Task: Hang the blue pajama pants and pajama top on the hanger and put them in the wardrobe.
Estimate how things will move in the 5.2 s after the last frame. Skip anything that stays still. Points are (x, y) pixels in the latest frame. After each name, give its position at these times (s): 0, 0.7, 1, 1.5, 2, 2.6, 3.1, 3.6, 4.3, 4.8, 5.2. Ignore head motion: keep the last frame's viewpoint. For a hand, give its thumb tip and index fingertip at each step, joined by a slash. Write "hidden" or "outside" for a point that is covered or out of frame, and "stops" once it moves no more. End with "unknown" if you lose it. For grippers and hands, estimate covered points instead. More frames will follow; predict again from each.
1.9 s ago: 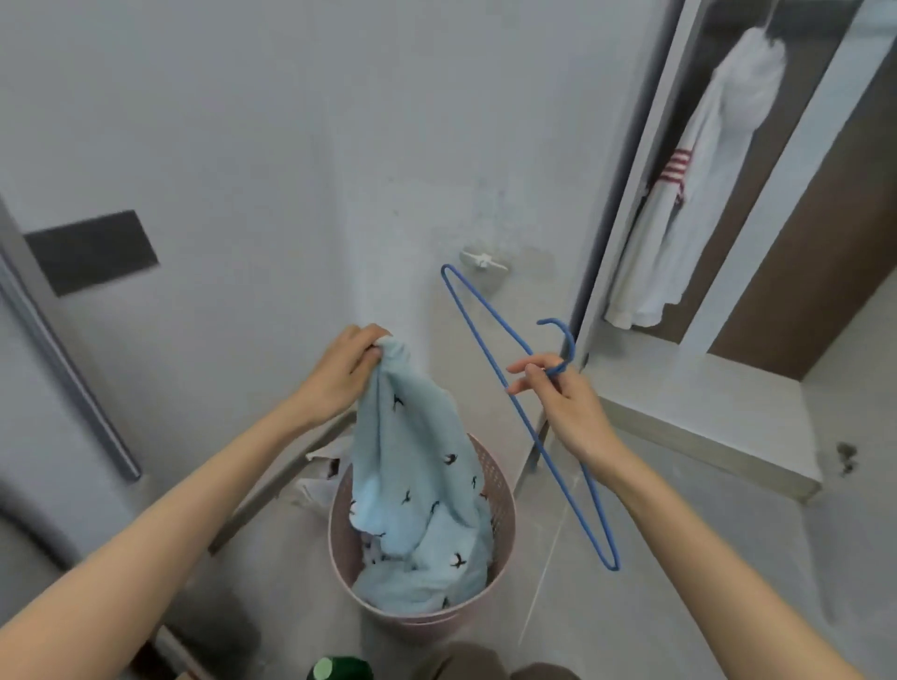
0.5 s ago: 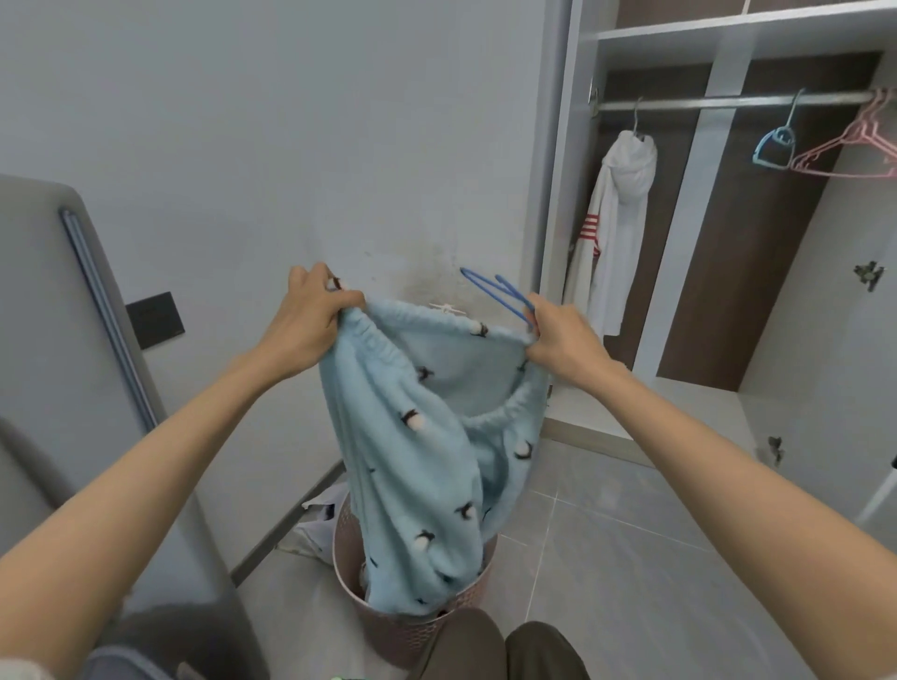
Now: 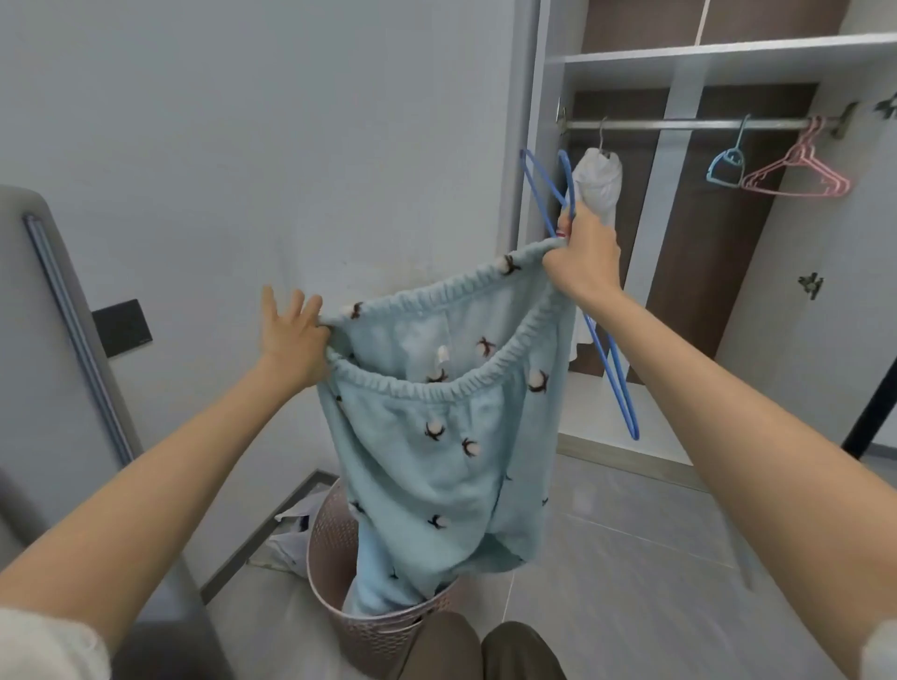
light blue pajama pants: (442, 435) (470, 492) (466, 508) (432, 514) (438, 488) (419, 473) (389, 462) (400, 483) (406, 484) (409, 465) (409, 479)
dark blue wire hanger: (577, 273) (575, 372) (566, 432) (541, 440) (522, 419) (512, 376) (494, 323) (463, 371) (448, 346) (437, 312) (433, 330)
left hand: (322, 350)/(317, 335) (380, 363)/(373, 360) (395, 348)/(388, 345) (390, 354)/(384, 356) (475, 339)/(468, 342) (464, 335)/(458, 324) (420, 302)/(425, 296) (382, 348)/(393, 342) (382, 344)/(381, 343) (363, 323)/(375, 325) (362, 337)/(374, 342)
right hand: (567, 252)/(563, 234) (589, 392)/(586, 384) (559, 452)/(569, 436) (538, 398)/(534, 414) (529, 373)/(518, 389) (526, 342)/(524, 332) (429, 472)/(433, 447) (544, 463)/(538, 463) (504, 383)/(499, 375) (534, 327)/(551, 295) (564, 345)/(573, 339)

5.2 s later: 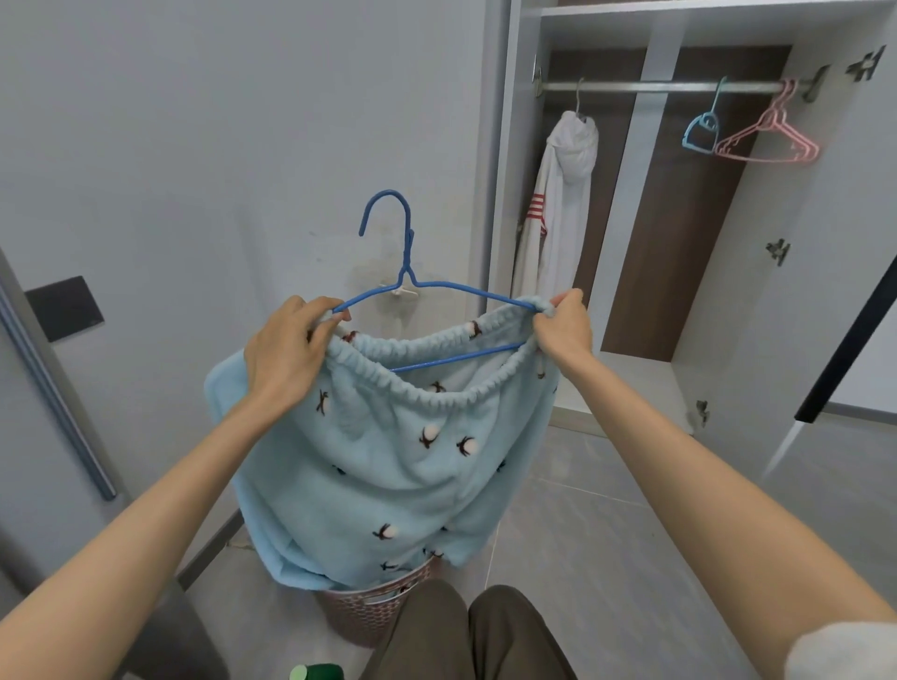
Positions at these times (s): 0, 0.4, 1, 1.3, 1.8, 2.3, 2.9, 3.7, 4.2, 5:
light blue pajama pants: (390, 456) (398, 453) (458, 391) (491, 320) (564, 117) (662, 66) (746, 95) (723, 104) (696, 89) (689, 132)
dark blue wire hanger: (409, 301) (424, 299) (491, 251) (520, 195) outside outside outside outside outside outside
left hand: (333, 310)/(346, 315) (357, 314)/(366, 299) (449, 270)/(459, 277) (484, 215)/(492, 221) (560, 8)/(567, 22) outside outside/(717, 14) (631, 4)/(638, 3) outside (680, 5)/(674, 23)
right hand: (544, 314)/(553, 307) (525, 278)/(522, 269) (533, 265)/(530, 243) (557, 214)/(557, 192) outside outside outside outside outside outside

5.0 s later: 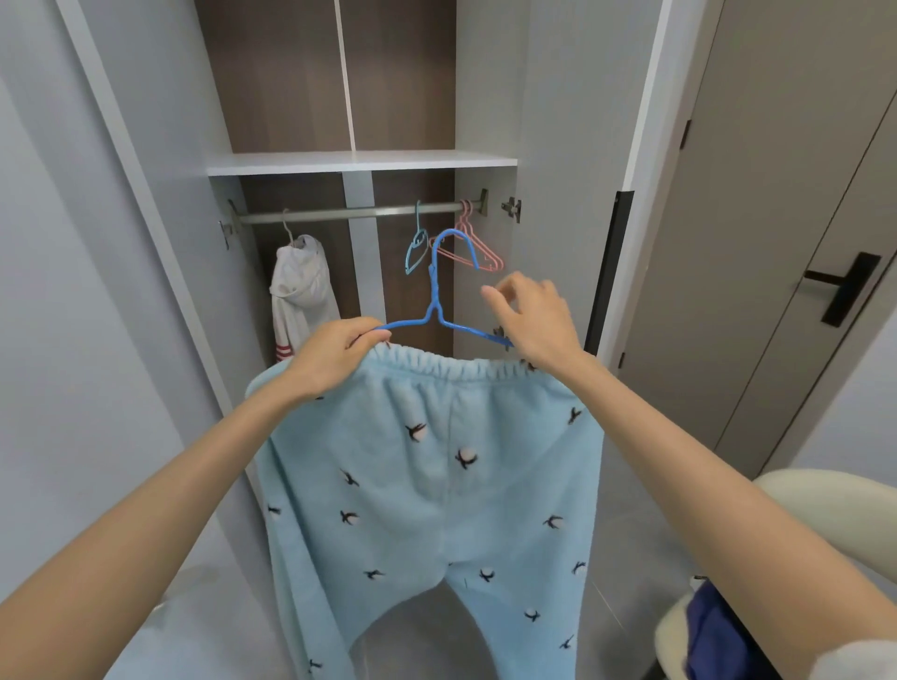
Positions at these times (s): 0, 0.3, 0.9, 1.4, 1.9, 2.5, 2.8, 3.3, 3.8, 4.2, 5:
light blue pajama pants: (442, 491) (429, 476) (414, 475) (426, 481) (456, 462) (493, 479) (501, 452) (467, 398) (403, 357) (359, 352) (347, 380)
dark blue wire hanger: (435, 320) (422, 308) (421, 334) (416, 322) (440, 303) (506, 315) (494, 299) (446, 246) (379, 233) (346, 228) (315, 251)
left hand: (382, 329)/(384, 350) (368, 314)/(370, 338) (375, 348)/(380, 355) (379, 346)/(388, 368) (444, 339)/(455, 340) (543, 349)/(541, 336) (507, 295)/(524, 299) (405, 279)/(403, 273) (369, 265)/(365, 262) (344, 254)/(340, 253) (326, 276)/(320, 277)
right hand: (486, 290)/(497, 305) (521, 319)/(556, 336) (557, 324)/(549, 340) (501, 314)/(496, 313) (502, 321)/(495, 325) (537, 386)/(541, 388) (551, 333)/(552, 340) (485, 266)/(485, 275) (394, 246)/(393, 251) (353, 236)/(353, 240) (322, 264)/(320, 270)

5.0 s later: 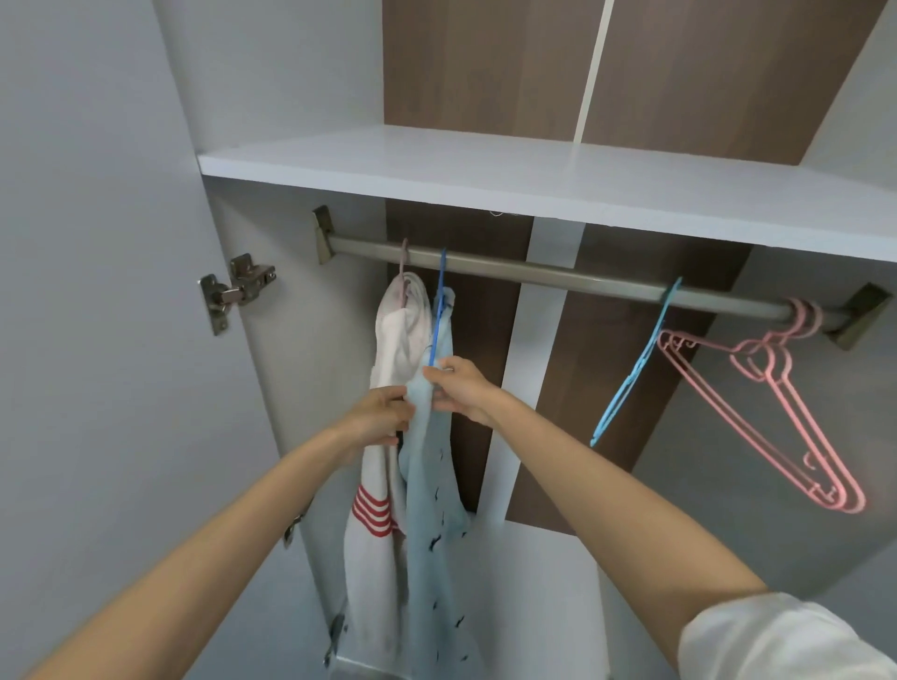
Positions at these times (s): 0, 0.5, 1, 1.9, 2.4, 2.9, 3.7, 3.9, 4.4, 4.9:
light blue plastic hanger: (634, 372) (634, 372) (655, 379) (676, 399) outside outside hidden hidden outside outside
left hand: (414, 408)/(411, 393) (459, 351)/(460, 334) (542, 362)/(540, 342) (585, 365)/(592, 344) (583, 598)/(590, 536) outside unknown
right hand: (423, 370)/(419, 376) (558, 326)/(555, 306) (647, 395)/(686, 361) (724, 421)/(708, 389) outside outside unknown

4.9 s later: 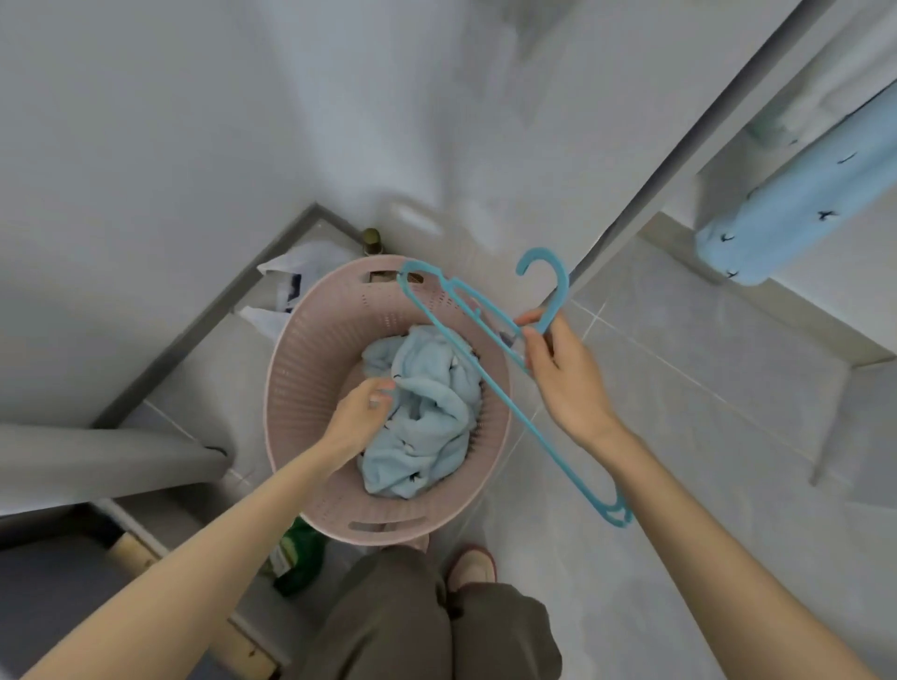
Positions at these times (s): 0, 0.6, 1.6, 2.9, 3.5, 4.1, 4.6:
light blue plastic hanger: (512, 372) (510, 408) hidden hidden outside outside hidden
light blue pajama top: (421, 411) (423, 417) outside outside (325, 551) (358, 658) outside
left hand: (386, 396)/(395, 385) (423, 424)/(428, 414) unknown
right hand: (528, 327)/(517, 327) (524, 366)/(513, 366) unknown

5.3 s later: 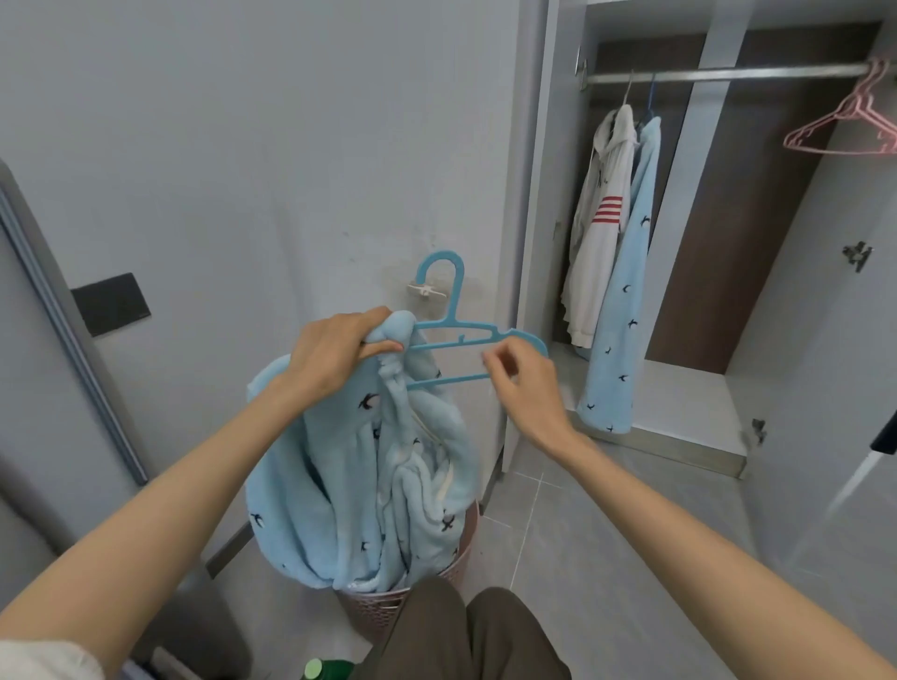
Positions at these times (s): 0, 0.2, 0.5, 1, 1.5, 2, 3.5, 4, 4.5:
light blue plastic hanger: (451, 348) (455, 328) (427, 314) (396, 375) (413, 372) (422, 308) (697, 315) (654, 308) (742, 254)
light blue pajama top: (367, 463) (366, 445) (359, 445) (375, 473) (381, 465) (393, 432) (630, 454) (624, 461) (653, 432)
left hand: (402, 339)/(376, 335) (402, 321)/(373, 321) (365, 311)/(346, 313) (323, 385)/(328, 372) (361, 380)/(337, 375) (370, 304)/(346, 310) (661, 296)/(644, 284) (614, 260)/(615, 257) (607, 282)/(590, 237)
right hand: (484, 354)/(487, 368) (428, 472)/(421, 444) (445, 468)/(446, 456) (514, 389)/(497, 393) (487, 348)/(471, 352) (477, 277)/(496, 284) (768, 342)/(765, 305) (746, 338)/(747, 333) (833, 303)/(813, 283)

